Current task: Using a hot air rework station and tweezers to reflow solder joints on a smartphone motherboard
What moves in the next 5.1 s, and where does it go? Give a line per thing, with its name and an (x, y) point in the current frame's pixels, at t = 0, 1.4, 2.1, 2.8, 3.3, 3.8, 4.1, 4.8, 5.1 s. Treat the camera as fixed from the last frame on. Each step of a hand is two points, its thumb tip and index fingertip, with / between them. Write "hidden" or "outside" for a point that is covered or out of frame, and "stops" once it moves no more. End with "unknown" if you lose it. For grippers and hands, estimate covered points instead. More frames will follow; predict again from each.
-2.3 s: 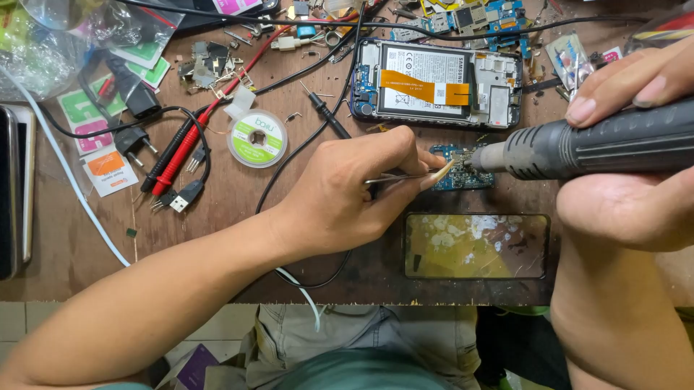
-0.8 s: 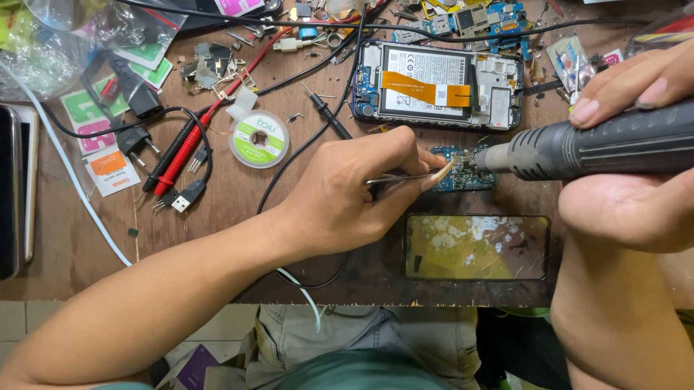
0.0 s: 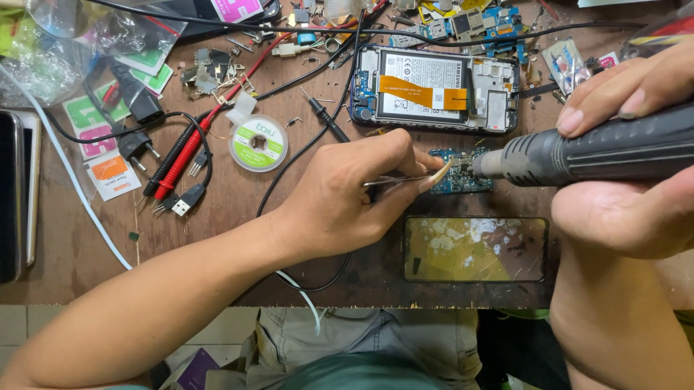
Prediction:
black hot air rework gun: (594, 153) (622, 151) outside (671, 148) (651, 151) (646, 149) (643, 149) (620, 153) (608, 155)
right hand: outside/(631, 115) outside/(630, 116) outside/(627, 102) outside/(660, 111) outside/(648, 109) outside/(646, 110) outside/(645, 110) outside/(632, 112) outside/(638, 117)

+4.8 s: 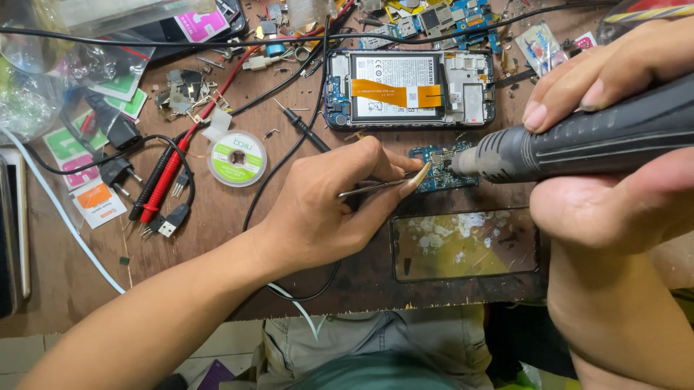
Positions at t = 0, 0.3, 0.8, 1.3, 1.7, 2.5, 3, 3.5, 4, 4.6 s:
right hand: (693, 165)/(597, 97) (686, 180)/(606, 101) (691, 165)/(614, 96) (688, 165)/(609, 98) (680, 166)/(604, 97) (681, 157)/(606, 92) (683, 157)/(607, 93) (673, 162)/(604, 95) (675, 168)/(606, 97) (682, 165)/(608, 94)

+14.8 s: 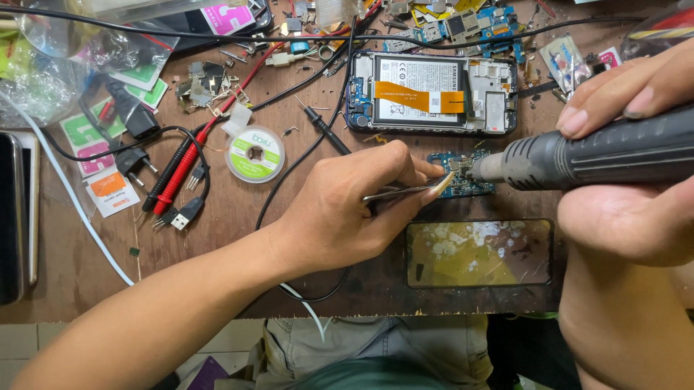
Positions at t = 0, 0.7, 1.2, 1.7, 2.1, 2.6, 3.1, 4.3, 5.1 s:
black hot air rework gun: (601, 154) (603, 151) (611, 150) (612, 146) (648, 142) (681, 134) outside (687, 133) (682, 134)
left hand: (433, 196)/(413, 189) (434, 195)/(413, 191) (432, 195)/(411, 193) (432, 195)/(411, 193) (435, 193)/(413, 195) (437, 196)/(418, 193) (439, 195)/(413, 197) (440, 198)/(446, 185) (439, 197)/(447, 186)
right hand: outside/(640, 112) outside/(640, 113) outside/(635, 107) outside/(639, 106) outside/(657, 103) outside/(670, 108) outside/(677, 101) outside outside/(674, 97)

